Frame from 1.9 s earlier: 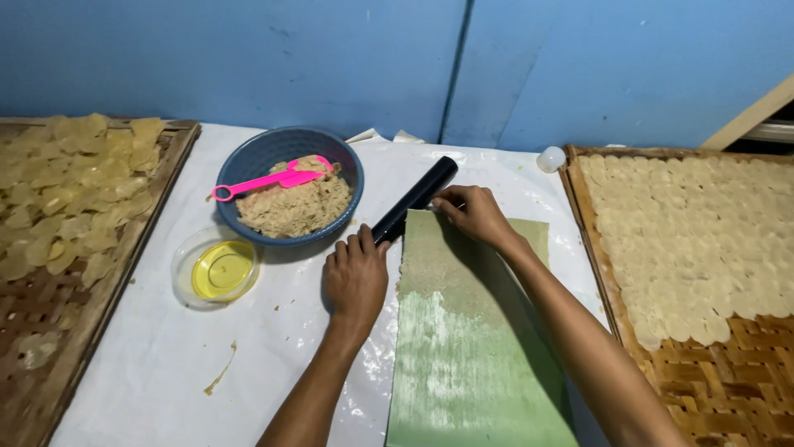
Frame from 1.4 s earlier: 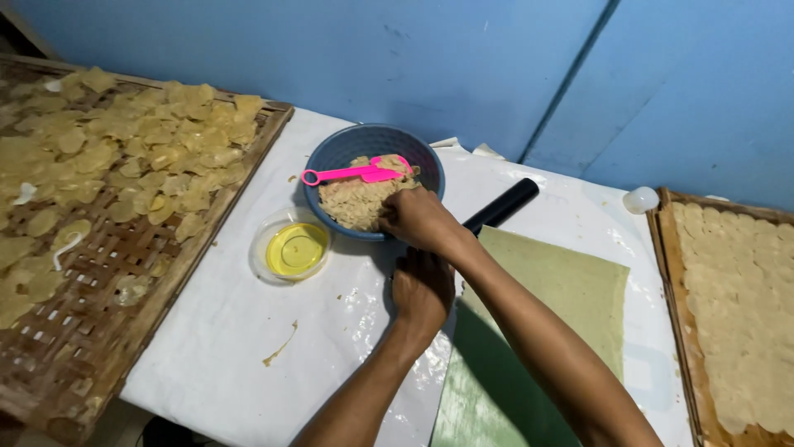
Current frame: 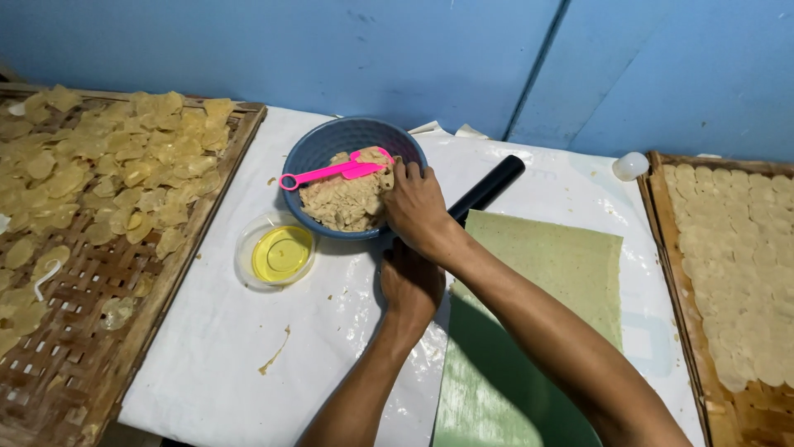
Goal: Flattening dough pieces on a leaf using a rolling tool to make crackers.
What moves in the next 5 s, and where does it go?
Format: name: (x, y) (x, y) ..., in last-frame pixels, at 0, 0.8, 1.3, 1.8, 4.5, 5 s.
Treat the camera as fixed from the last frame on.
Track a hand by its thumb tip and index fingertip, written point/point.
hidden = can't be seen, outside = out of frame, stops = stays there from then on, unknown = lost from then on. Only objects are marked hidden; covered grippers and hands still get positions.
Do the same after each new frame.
small beige dough piece: hidden (608, 312) (524, 318) (496, 307) (520, 306) (520, 306)
left hand: (423, 263)/(414, 255) (437, 259)/(420, 233) stops
right hand: (389, 198)/(393, 181) (609, 323)/(598, 303) (521, 325)/(511, 314) (504, 319)/(493, 303) outside/(537, 404) outside/(540, 402)

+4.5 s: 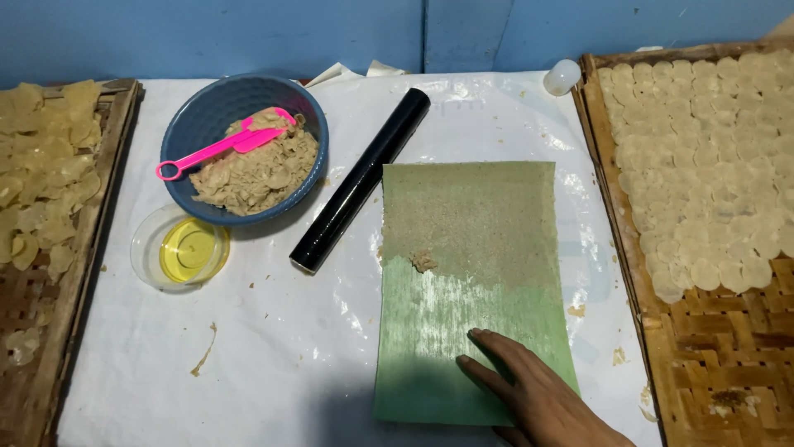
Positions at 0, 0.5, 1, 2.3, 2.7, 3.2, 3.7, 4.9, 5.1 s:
black rolling pin: (361, 180) (361, 180) (361, 180) (395, 227) (442, 251) (444, 259) (437, 240) (446, 277) (448, 265)
green rectangular leaf: (471, 286) (474, 282) (484, 275) (488, 285) stops
right hand: (501, 423)/(463, 359) (491, 424)/(465, 357) (515, 410)/(485, 337) (449, 402)/(427, 319) (450, 430)/(431, 346) (452, 233)/(456, 193) (443, 193)/(458, 151) (468, 287)/(471, 236) (486, 262)/(488, 218)

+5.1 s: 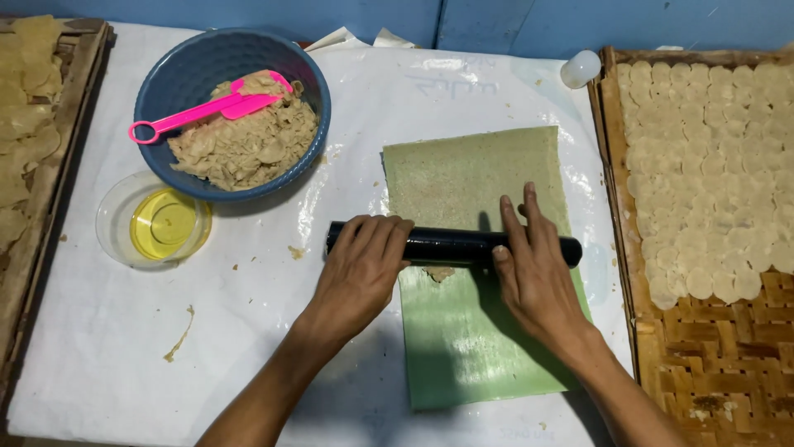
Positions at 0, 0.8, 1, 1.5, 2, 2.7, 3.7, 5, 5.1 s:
black rolling pin: (454, 246) (454, 234) (455, 256) (458, 266) (434, 212) (441, 246) (452, 267) (464, 314) (463, 309)
left hand: (410, 259)/(413, 222) (425, 213)/(399, 162) (427, 263)/(402, 208) (412, 286)/(411, 241) (370, 272)/(359, 234) (411, 270)/(404, 224) (421, 234)/(390, 190) (421, 345)/(410, 299) (433, 337)/(407, 285)
right hand: (497, 247)/(502, 201) (468, 191)/(482, 146) (467, 244)/(481, 191) (466, 315)/(472, 277) (440, 280)/(442, 273) (454, 221)/(453, 187) (466, 211)/(479, 169) (480, 337)/(482, 295) (472, 328)/(481, 275)

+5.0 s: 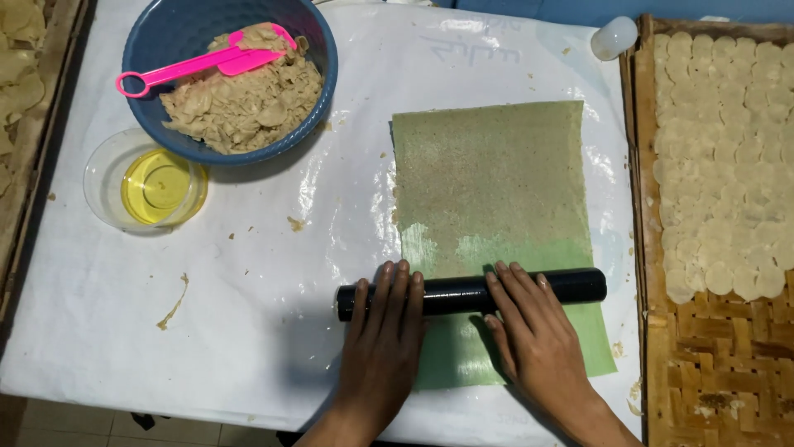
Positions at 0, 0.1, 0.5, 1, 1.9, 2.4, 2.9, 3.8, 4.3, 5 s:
black rolling pin: (471, 294) (471, 289) (464, 232) (461, 238) (461, 264) (444, 191) (449, 197) (404, 133) (426, 146) (442, 188)
left hand: (425, 324)/(416, 276) (437, 316)/(413, 261) (433, 200)/(401, 142) (438, 218)/(409, 163) (404, 270)/(410, 231) (383, 204)/(391, 168) (389, 195)/(384, 193) (365, 171)/(342, 138) (376, 185)/(358, 148) (386, 212)/(381, 174)
right hand: (487, 317)/(491, 275) (479, 309)/(492, 254) (471, 201)/(477, 151) (467, 215)/(477, 165) (448, 408)/(438, 337) (363, 275)/(356, 236) (281, 94)/(283, 86) (418, 226)/(418, 201) (419, 225)/(413, 215) (499, 196)/(498, 167)

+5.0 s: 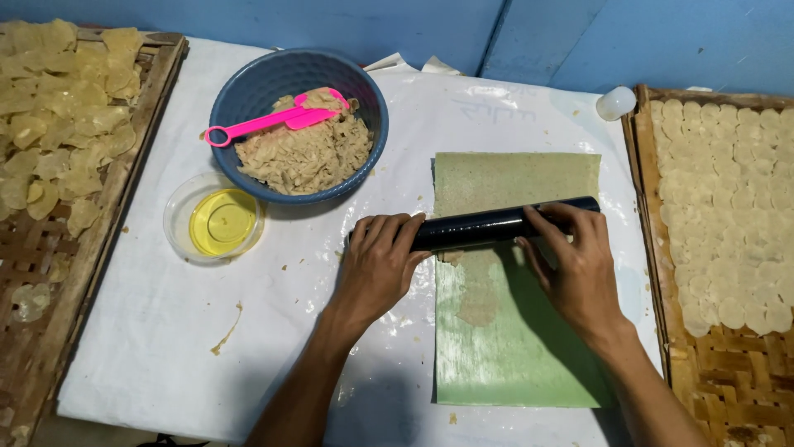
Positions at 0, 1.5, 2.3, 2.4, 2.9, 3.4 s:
black rolling pin: (475, 228) (468, 242) (468, 241) (468, 227) (467, 238) (470, 254)
left hand: (425, 249)/(421, 216) (426, 255)/(429, 223) (445, 246)/(416, 196) (444, 214)/(417, 173) (443, 227)/(421, 184) (419, 266)/(429, 233)
right hand: (526, 236)/(524, 211) (486, 220)/(487, 192) (481, 208)/(488, 173) (483, 178)/(494, 147) (482, 200)/(501, 161) (505, 205)/(527, 174)

